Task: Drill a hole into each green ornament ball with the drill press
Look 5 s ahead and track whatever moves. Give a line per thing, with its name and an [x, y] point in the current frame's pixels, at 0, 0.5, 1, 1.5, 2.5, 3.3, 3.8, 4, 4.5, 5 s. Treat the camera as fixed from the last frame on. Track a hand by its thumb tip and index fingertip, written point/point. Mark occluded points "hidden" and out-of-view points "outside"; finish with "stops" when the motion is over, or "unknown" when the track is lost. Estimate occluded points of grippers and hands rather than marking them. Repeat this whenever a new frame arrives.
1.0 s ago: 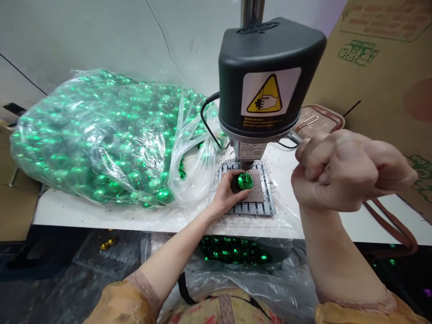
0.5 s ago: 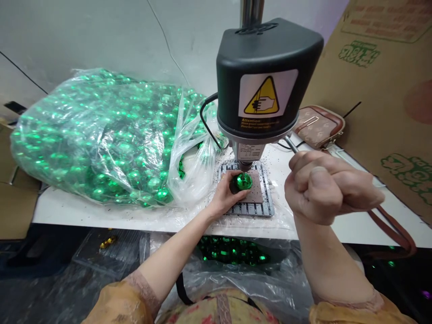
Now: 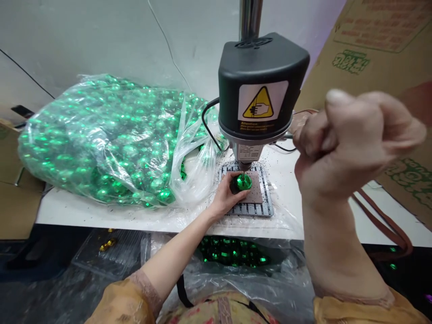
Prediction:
green ornament ball: [244, 183] [231, 189] [227, 203] hidden hidden hidden hidden hidden hidden hidden
green ornament ball: hidden hidden hidden hidden hidden [192, 156] [221, 172] [231, 177] [238, 177] [243, 183]
left hand: [249, 190]/[240, 175] [239, 194]/[227, 183] [236, 212]/[224, 199] [224, 256]/[229, 245] [196, 154]/[199, 150] [189, 147]/[189, 149] [223, 172]/[219, 164] [234, 181]/[228, 169] [241, 182]/[235, 169] [248, 192]/[242, 174]
right hand: [326, 104]/[327, 155] [335, 65]/[335, 124] [338, 64]/[333, 124] [331, 74]/[324, 128] [328, 77]/[323, 132] [331, 79]/[323, 137] [334, 76]/[325, 134] [337, 75]/[328, 135] [336, 76]/[328, 136] [332, 79]/[329, 137]

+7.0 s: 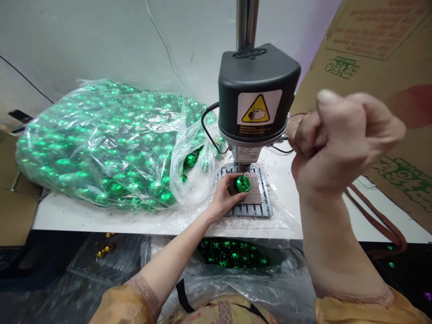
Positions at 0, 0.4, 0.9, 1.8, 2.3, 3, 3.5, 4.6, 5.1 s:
drill press feed lever: [284, 137] [284, 136] [284, 135] [285, 136] [288, 137] [288, 137] [285, 143] [284, 148] [285, 136]
green ornament ball: [242, 184] [234, 242] hidden hidden hidden hidden hidden hidden hidden
green ornament ball: hidden hidden [192, 157] [225, 178] [235, 181] [241, 183] [242, 184] [242, 184] [239, 212]
left hand: [248, 191]/[240, 176] [241, 257]/[245, 243] [190, 165]/[198, 159] [228, 177]/[224, 169] [240, 183]/[235, 172] [247, 189]/[241, 175] [247, 189]/[241, 175] [248, 189]/[241, 176] [247, 218]/[240, 203]
right hand: [317, 100]/[317, 148] [326, 77]/[321, 130] [321, 82]/[320, 132] [326, 81]/[317, 134] [328, 80]/[323, 133] [326, 86]/[323, 137] [317, 141]/[321, 175] [293, 167]/[308, 192] [327, 81]/[322, 134]

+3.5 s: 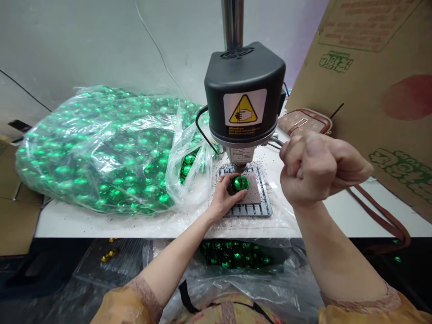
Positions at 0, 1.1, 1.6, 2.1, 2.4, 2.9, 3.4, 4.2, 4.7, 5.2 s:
green ornament ball: [240, 184] [241, 184] [238, 212] hidden hidden hidden hidden hidden hidden hidden
green ornament ball: hidden hidden hidden [188, 163] [188, 160] [209, 178] [222, 179] [236, 178] [241, 184] [240, 183]
left hand: [246, 189]/[239, 175] [246, 189]/[239, 175] [246, 218]/[238, 203] [190, 181]/[199, 174] [194, 171]/[196, 163] [204, 166]/[210, 166] [225, 176]/[220, 169] [239, 184]/[232, 170] [247, 191]/[239, 176] [247, 190]/[239, 176]
right hand: [308, 139]/[316, 173] [286, 166]/[304, 191] [314, 77]/[313, 131] [311, 83]/[304, 135] [311, 82]/[308, 136] [313, 86]/[306, 138] [309, 89]/[312, 139] [318, 84]/[314, 140] [322, 79]/[317, 141] [313, 106]/[315, 156]

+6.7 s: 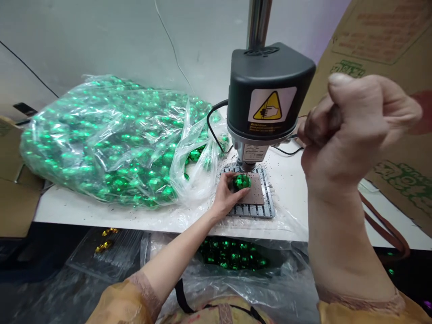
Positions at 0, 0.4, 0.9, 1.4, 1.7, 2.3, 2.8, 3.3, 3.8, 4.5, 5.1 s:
drill press feed lever: [294, 136] [294, 134] [292, 131] [293, 132] [294, 133] [296, 135] [295, 135] [296, 134] [293, 139] [292, 145] [293, 137]
green ornament ball: [242, 183] [232, 251] hidden hidden hidden hidden hidden hidden hidden hidden hidden
green ornament ball: hidden hidden hidden [196, 153] [214, 173] [237, 180] [239, 179] [245, 182] stops
left hand: [251, 186]/[237, 174] [235, 271]/[246, 265] [199, 162]/[204, 157] [202, 155]/[203, 146] [214, 170]/[214, 163] [242, 181]/[237, 168] [246, 186]/[240, 171] [251, 190]/[245, 174] stops
right hand: [329, 79]/[336, 126] [330, 73]/[334, 120] [326, 79]/[327, 124] [323, 79]/[324, 121] [329, 76]/[326, 123] [349, 58]/[334, 121] [353, 56]/[336, 121] [351, 61]/[336, 126] [329, 131]/[326, 171] [311, 159]/[316, 183] [330, 113]/[319, 157]

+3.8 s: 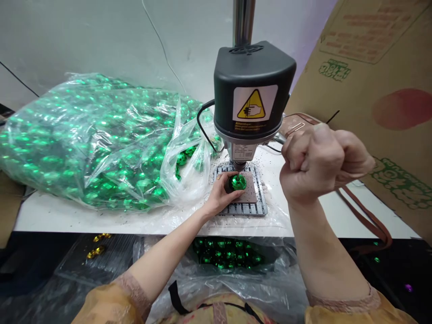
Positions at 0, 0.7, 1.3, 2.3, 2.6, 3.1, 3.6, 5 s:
drill press feed lever: [279, 140] [279, 145] [279, 137] [283, 130] [283, 132] [283, 134] [282, 130] [281, 127]
green ornament ball: [238, 183] [239, 183] [238, 183] [208, 197] [210, 204] [208, 207] [229, 254] hidden
left hand: [245, 190]/[238, 174] [244, 191]/[237, 175] [244, 190]/[237, 175] [218, 204]/[211, 195] [219, 213]/[204, 206] [218, 216]/[202, 206] [234, 277]/[233, 258] [214, 171]/[210, 166]
right hand: [312, 131]/[311, 170] [297, 159]/[303, 182] [313, 113]/[304, 156] [314, 63]/[318, 106] [313, 62]/[318, 105] [311, 65]/[306, 109] [312, 61]/[324, 105] [313, 63]/[313, 109]

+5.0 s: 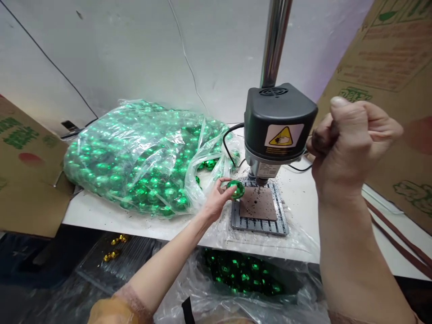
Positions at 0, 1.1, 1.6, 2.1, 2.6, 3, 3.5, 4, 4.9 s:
drill press feed lever: [306, 150] [307, 153] [306, 155] [305, 159] [305, 161] [303, 165] [306, 151] [306, 151] [307, 147]
green ornament ball: [235, 189] [254, 196] [257, 197] [257, 197] [258, 197] [257, 198] [257, 198] [243, 217] hidden
left hand: [237, 185]/[231, 179] [260, 200]/[251, 189] [264, 203]/[256, 190] [264, 204]/[255, 190] [264, 204]/[256, 190] [264, 205]/[255, 190] [266, 203]/[254, 191] [251, 230]/[250, 219] [220, 177]/[221, 174]
right hand: [332, 105]/[334, 138] [332, 97]/[337, 134] [337, 112]/[339, 151] [335, 155]/[336, 189] [324, 171]/[333, 195] [313, 184]/[330, 204] [324, 106]/[337, 137] [328, 97]/[332, 130] [328, 100]/[329, 132]

